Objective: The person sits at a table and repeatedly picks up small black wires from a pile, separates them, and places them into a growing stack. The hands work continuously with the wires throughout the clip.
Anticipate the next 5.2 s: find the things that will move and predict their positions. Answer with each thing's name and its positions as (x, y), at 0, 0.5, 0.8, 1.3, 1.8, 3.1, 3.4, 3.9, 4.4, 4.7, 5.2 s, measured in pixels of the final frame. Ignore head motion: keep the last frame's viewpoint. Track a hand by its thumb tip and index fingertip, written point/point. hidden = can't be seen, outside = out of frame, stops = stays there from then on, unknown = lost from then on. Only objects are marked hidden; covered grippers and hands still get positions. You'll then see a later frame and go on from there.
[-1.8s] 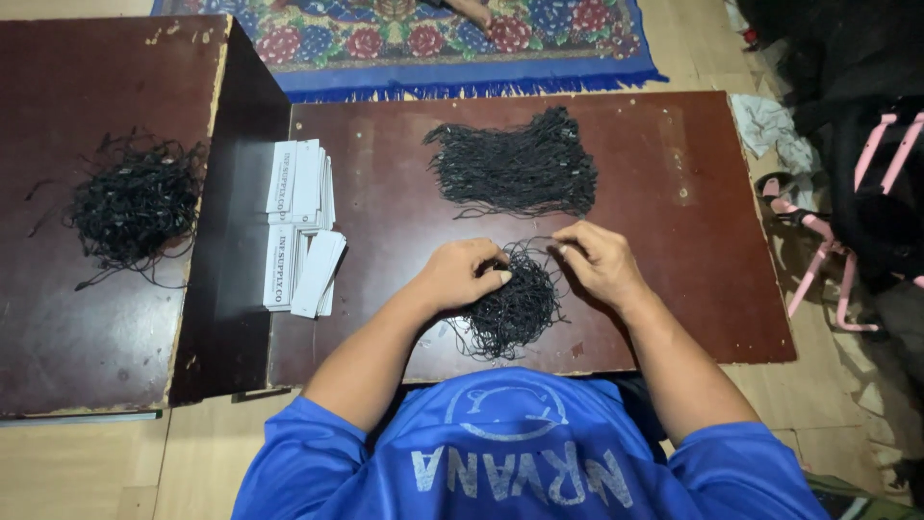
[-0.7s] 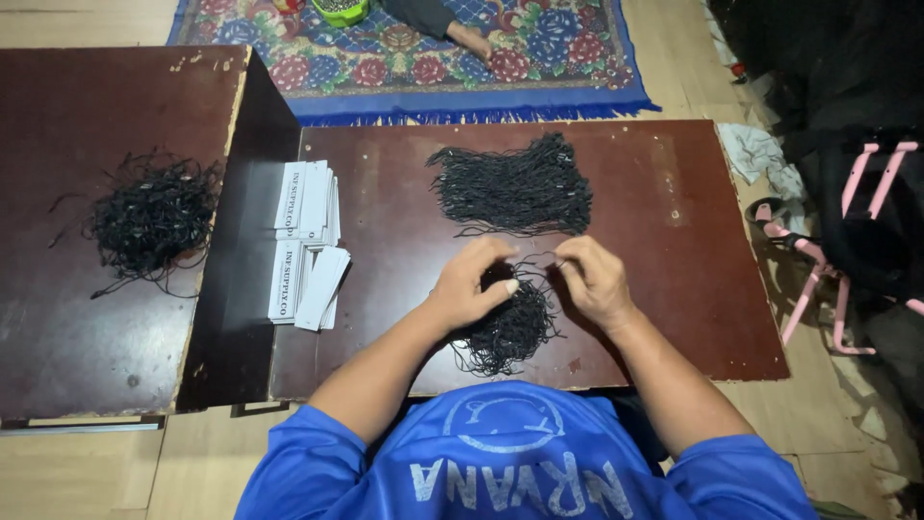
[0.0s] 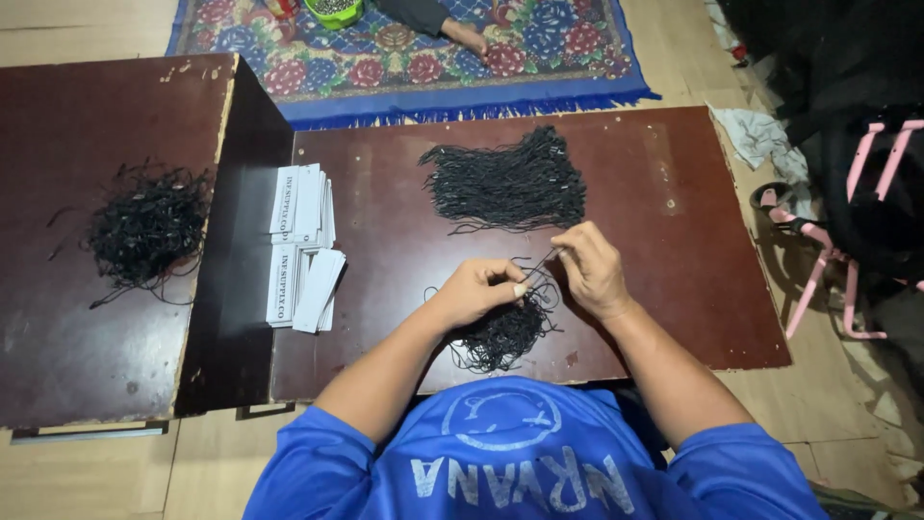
thin black wire: (537, 266) (537, 265) (543, 264) (530, 273) (549, 263) (530, 229) (529, 228) (514, 234) (513, 240) (510, 233) (516, 241)
left hand: (524, 290)/(531, 285) (501, 277)/(514, 273) (499, 280)/(509, 283) (534, 297)/(529, 234) (531, 299)/(530, 298) (473, 237)/(474, 238) (464, 233)/(463, 233) (451, 247)/(446, 250) (446, 241)/(441, 248) (441, 244)/(438, 248) (447, 246)/(452, 245)
right hand: (563, 246)/(554, 241) (566, 258)/(558, 250) (579, 248)/(578, 240) (538, 271)/(538, 273) (578, 231)/(579, 230) (597, 221)/(599, 220) (601, 220)/(601, 218) (577, 240)/(573, 234) (580, 236)/(578, 231) (577, 244)/(579, 239) (593, 238)/(579, 235)

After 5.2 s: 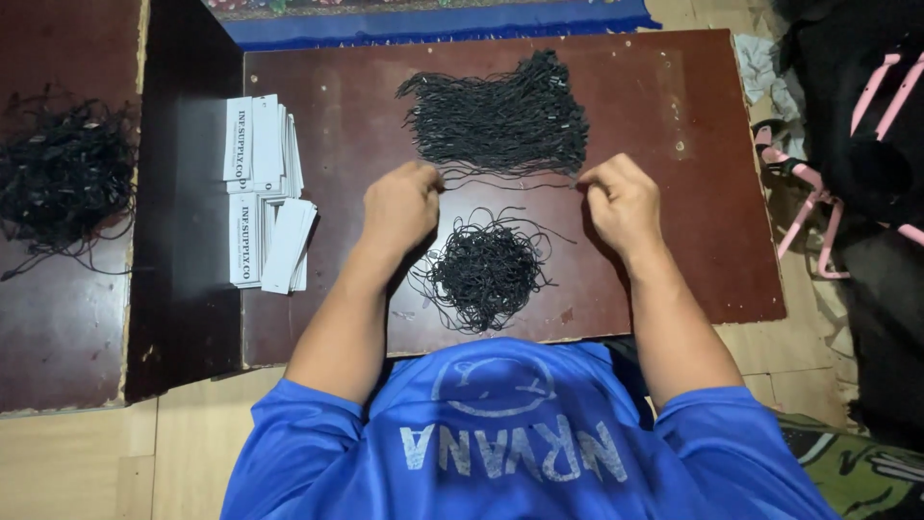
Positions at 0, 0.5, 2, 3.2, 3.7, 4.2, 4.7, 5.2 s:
left hand: (432, 191)/(437, 190) (429, 203)/(431, 196) (475, 208)/(487, 201) (498, 242)/(491, 220) (501, 239)/(496, 223) (502, 245)/(495, 234) (498, 235)/(494, 225) (484, 240)/(492, 234)
right hand: (594, 183)/(580, 180) (584, 190)/(571, 188) (571, 195)/(559, 193) (530, 232)/(535, 232) (527, 241)/(546, 240) (529, 245)/(544, 237) (533, 249)/(542, 242) (542, 219)/(533, 220)

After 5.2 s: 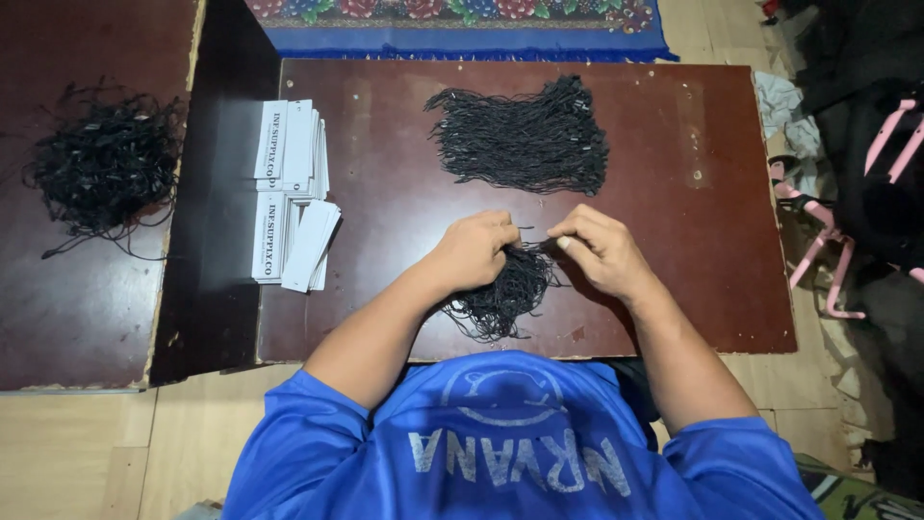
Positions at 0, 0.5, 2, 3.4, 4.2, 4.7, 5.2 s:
thin black wire: (536, 243) (536, 252) (542, 247) (572, 229) (549, 238) (548, 210) (565, 206)
left hand: (501, 254)/(510, 248) (538, 266)/(546, 240) (540, 261)/(533, 254) (540, 270)/(538, 265) (549, 269)/(558, 207) (538, 246)/(537, 186) (517, 221)/(520, 222)
right hand: (562, 237)/(553, 237) (546, 249)/(537, 248) (556, 238)/(552, 234) (617, 199)/(599, 194) (554, 235)/(554, 235) (575, 220)/(571, 222) (619, 194)/(619, 197)

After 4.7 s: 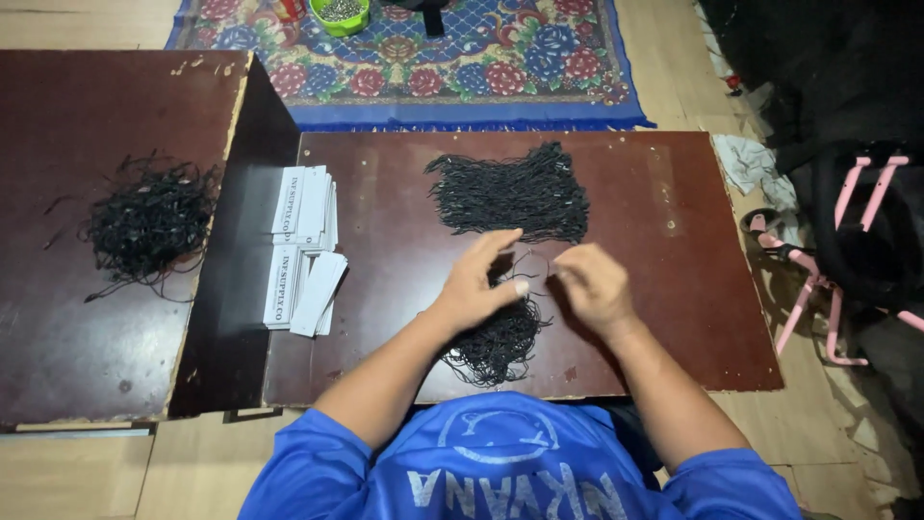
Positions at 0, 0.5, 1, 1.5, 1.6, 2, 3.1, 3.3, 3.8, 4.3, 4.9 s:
thin black wire: (534, 256) (550, 253) (522, 245) (516, 252) (514, 252) (519, 255) (520, 240) (519, 239) hidden hidden hidden
left hand: (526, 288)/(523, 235) (507, 266)/(509, 267) (461, 245)/(453, 244) (457, 250)/(448, 249) (453, 250)/(447, 251) (452, 252)/(453, 250) (491, 270)/(495, 262) (481, 258)/(488, 251) (478, 303)/(478, 287) (487, 305)/(480, 302) (509, 292)/(510, 286)
right hand: (558, 265)/(555, 266) (597, 240)/(597, 243) (585, 245)/(588, 245) (574, 256)/(580, 255) (572, 257)/(577, 255) (591, 253)/(583, 252) (556, 268)/(546, 263) (566, 260)/(553, 253) (521, 295)/(518, 293) (524, 290)/(521, 289) (520, 299)/(519, 291)

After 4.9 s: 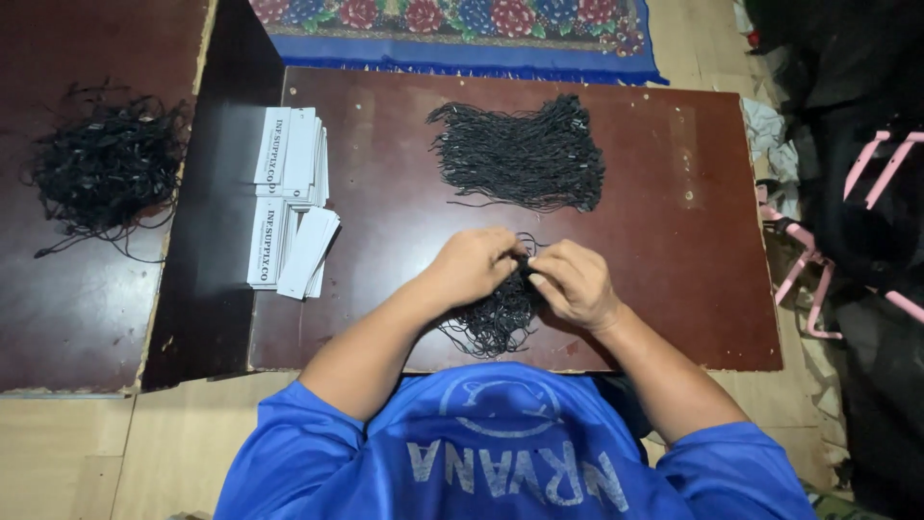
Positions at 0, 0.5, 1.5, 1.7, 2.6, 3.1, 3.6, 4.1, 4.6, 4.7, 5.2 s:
thin black wire: (523, 259) (524, 263) (558, 222) (572, 237) (525, 220) (527, 219) (525, 218) (528, 217) (535, 213) (535, 213) hidden
left hand: (516, 263)/(518, 256) (520, 269)/(523, 252) (500, 238)/(504, 243) (520, 250)/(510, 253) (457, 217)/(452, 218) (455, 216)/(456, 210) (453, 219)/(458, 215) (499, 241)/(499, 238) (481, 219)/(485, 210) (484, 225)/(481, 223) (492, 231)/(502, 227)
right hand: (530, 273)/(529, 265) (525, 272)/(527, 266) (624, 211)/(623, 219) (634, 209)/(631, 220) (594, 224)/(598, 225) (603, 222)/(595, 219) (600, 229)/(589, 224) (581, 236)/(571, 233) (599, 223)/(597, 214) (591, 231)/(593, 225) (544, 258)/(550, 230)

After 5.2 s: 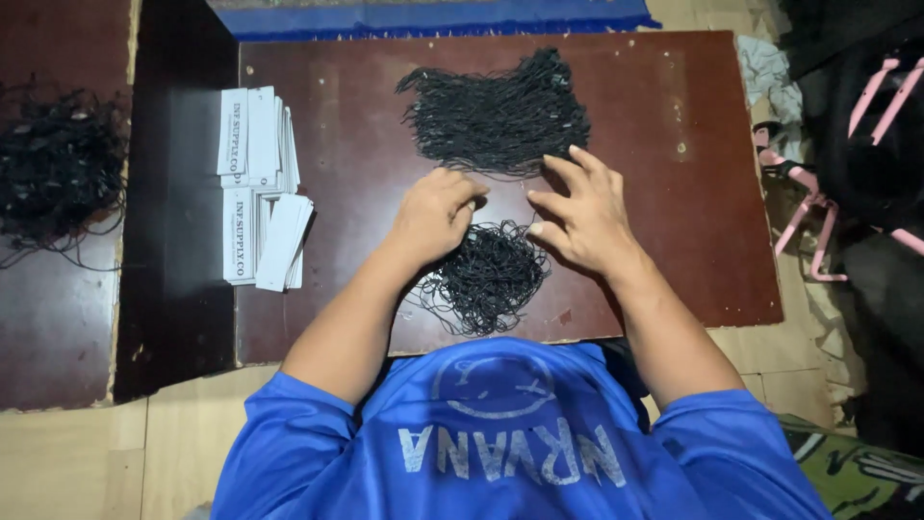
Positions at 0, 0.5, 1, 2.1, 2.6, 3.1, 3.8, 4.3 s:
thin black wire: hidden hidden (512, 226) (539, 207) (532, 203) (537, 190) (504, 198) (509, 191)
left hand: (473, 203)/(484, 198) (473, 240)/(469, 233) (500, 220)/(493, 222) (508, 229)/(503, 236) (478, 224)/(478, 231) (473, 223)/(471, 222) (440, 198)/(431, 198) (440, 193)/(433, 191)
right hand: (529, 226)/(535, 197) (547, 205)/(552, 185) (520, 234)/(523, 223) (578, 188)/(580, 200) (595, 176)/(587, 173) (614, 168)/(607, 168) (569, 198)/(572, 193) (583, 187)/(578, 183)

